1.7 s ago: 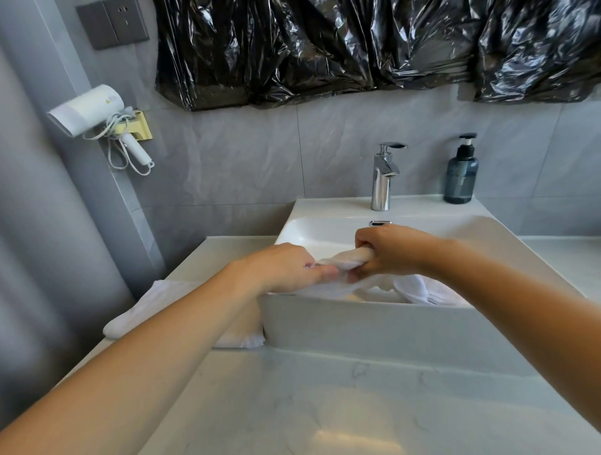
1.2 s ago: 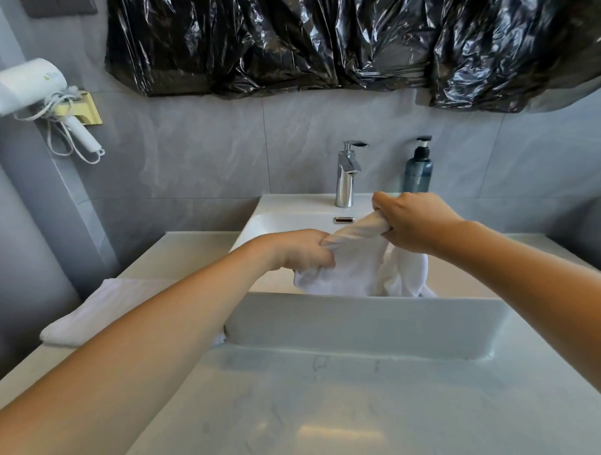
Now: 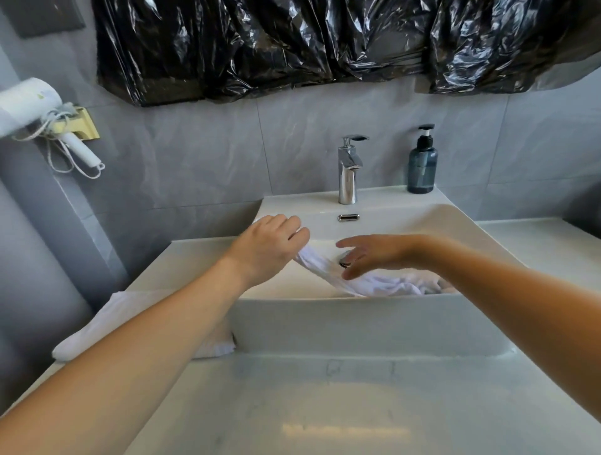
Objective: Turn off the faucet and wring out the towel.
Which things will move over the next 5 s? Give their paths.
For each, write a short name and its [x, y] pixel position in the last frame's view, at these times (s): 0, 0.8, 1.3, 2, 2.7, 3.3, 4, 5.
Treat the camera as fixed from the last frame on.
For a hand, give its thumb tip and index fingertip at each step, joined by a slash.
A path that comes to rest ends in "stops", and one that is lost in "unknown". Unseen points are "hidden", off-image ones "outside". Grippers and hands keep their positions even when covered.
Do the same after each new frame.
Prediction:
wet white towel: [362, 284] [339, 285] [346, 286] [346, 294] [351, 285] [355, 287] stops
left hand: [274, 240]/[290, 238] [265, 256]/[279, 244] [254, 261]/[267, 251] [273, 267]/[270, 264] [278, 249]/[262, 231] [270, 252]/[284, 247] [278, 272]/[274, 273] [271, 256]/[274, 258]
right hand: [340, 278]/[335, 252] [294, 273]/[290, 272] [298, 256]/[296, 272] [292, 280]/[300, 279] [289, 256]/[295, 257] [293, 276]/[303, 268] [297, 269]/[303, 265] [303, 288]/[317, 283]

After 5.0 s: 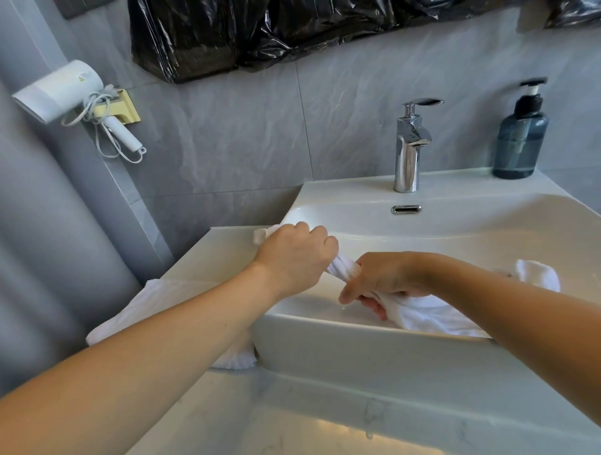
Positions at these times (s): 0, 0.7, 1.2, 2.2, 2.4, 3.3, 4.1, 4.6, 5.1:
wet white towel: [413, 311] [342, 274] [348, 271] [372, 264] [392, 279] [432, 276] [372, 285] [370, 278] [374, 265]
left hand: [302, 257]/[307, 260] [340, 297]/[325, 300] [338, 276]/[323, 283] [350, 268]/[336, 278] [364, 285]/[362, 270] [365, 264]/[355, 277] [313, 269]/[331, 250] [364, 310]/[346, 298] [352, 260]/[348, 249]
right hand: [341, 302]/[361, 296] [348, 282]/[355, 278] [359, 262]/[366, 268] [392, 281]/[400, 279] [403, 276]/[412, 279] [520, 293]/[528, 277] [390, 291]/[375, 312] [386, 267]/[391, 264] [386, 293]/[386, 285]

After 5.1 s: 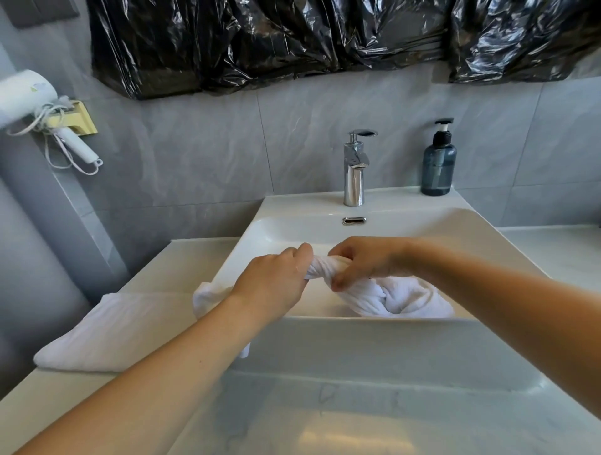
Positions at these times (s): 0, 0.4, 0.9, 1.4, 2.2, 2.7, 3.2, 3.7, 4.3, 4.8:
wet white towel: [324, 267] [320, 276] [321, 280] [343, 259] [354, 273] [353, 276] [331, 275] [336, 262] [337, 263] [342, 264]
left hand: [307, 264]/[303, 255] [302, 269]/[294, 271] [323, 308]/[302, 304] [325, 271]/[333, 244] [320, 261]/[316, 260] [308, 269]/[309, 269] [297, 263]/[298, 266] [305, 253]/[304, 262] [294, 251]/[295, 260] [298, 253]/[297, 261]
right hand: [334, 290]/[334, 284] [323, 296]/[334, 290] [330, 272]/[333, 270] [348, 270]/[361, 271] [421, 281]/[426, 278] [439, 283]/[440, 266] [570, 250]/[578, 260] [401, 308]/[392, 276] [460, 269]/[463, 257] [500, 268]/[491, 265]

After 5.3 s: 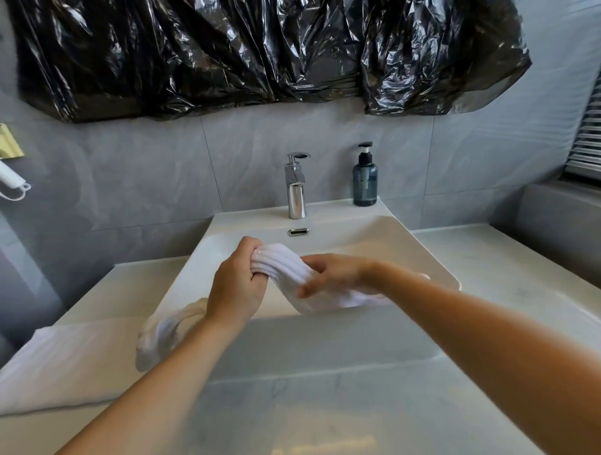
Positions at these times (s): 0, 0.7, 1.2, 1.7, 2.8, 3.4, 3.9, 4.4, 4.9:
wet white towel: [277, 263] [286, 269] [280, 272] [279, 286] [254, 313] [319, 251] [293, 288] [328, 250] [317, 249]
left hand: [257, 264]/[262, 256] [268, 266]/[261, 265] [248, 269]/[260, 257] [279, 322]/[260, 308] [309, 303]/[294, 292] [300, 265]/[304, 245] [328, 273]/[315, 281] [314, 251]/[319, 242] [286, 249]/[289, 247]
right hand: [297, 302]/[290, 279] [313, 276]/[324, 286] [290, 305]/[283, 302] [291, 282]/[289, 281] [307, 270]/[308, 264] [331, 254]/[334, 254] [331, 258]/[332, 241] [333, 264]/[338, 250] [366, 278]/[355, 246]

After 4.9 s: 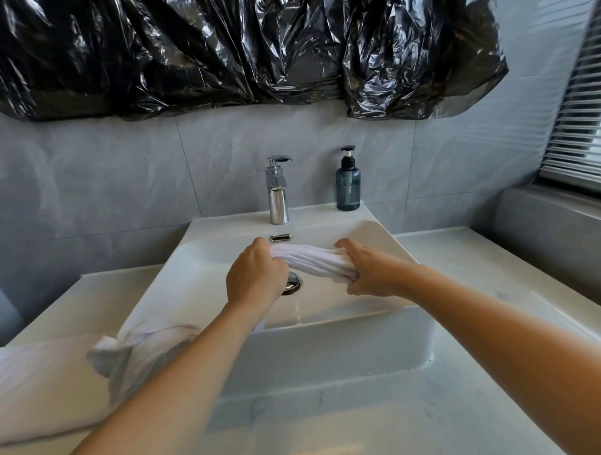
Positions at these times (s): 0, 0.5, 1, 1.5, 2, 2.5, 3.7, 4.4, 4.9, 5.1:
wet white towel: [299, 257] [302, 265] [297, 256] [303, 256] [302, 260] [307, 264] [321, 261] [324, 264] [333, 275] [326, 266]
left hand: [266, 258]/[269, 255] [300, 272]/[284, 261] [277, 253]/[279, 250] [286, 254]/[289, 246] [286, 258]/[293, 249] [296, 262]/[301, 252] [328, 278]/[320, 283] [312, 261]/[306, 265] [335, 306]/[321, 297] [327, 288]/[317, 287]
right hand: [350, 287]/[338, 254] [343, 272]/[344, 250] [327, 277]/[329, 258] [344, 284]/[337, 259] [330, 300]/[331, 288] [333, 295]/[338, 294] [336, 276]/[338, 256] [344, 291]/[344, 277] [347, 268]/[346, 258] [343, 277]/[340, 257]

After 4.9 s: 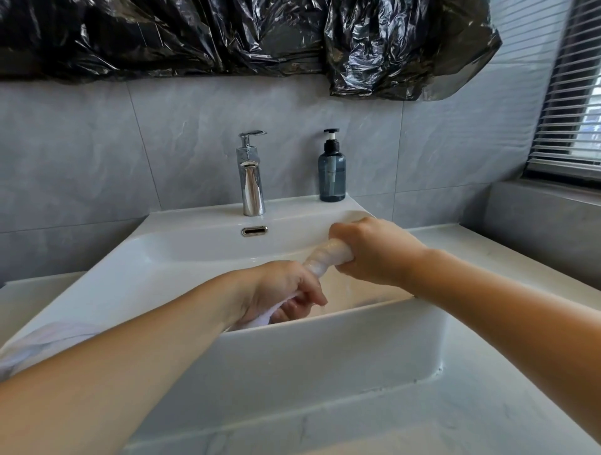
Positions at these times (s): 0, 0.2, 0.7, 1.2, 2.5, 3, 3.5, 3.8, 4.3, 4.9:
wet white towel: [317, 264] [308, 254] [318, 215] [328, 247] [281, 261] [281, 240] [304, 245] [255, 259] [242, 252] [184, 314]
left hand: [320, 302]/[303, 290] [310, 282]/[298, 280] [293, 211]/[300, 190] [340, 273]/[321, 274] [241, 240]/[262, 221] [253, 238]/[254, 224] [305, 272]/[293, 270] [255, 288]/[247, 282] [216, 249]/[233, 229] [247, 293]/[251, 280]
right hand: [334, 256]/[333, 244] [330, 266]/[326, 243] [344, 266]/[336, 242] [347, 240]/[343, 230] [334, 277]/[342, 281] [299, 266]/[315, 260] [315, 236]/[319, 224] [301, 241]/[308, 242] [248, 286]/[258, 291] [258, 267]/[274, 268]

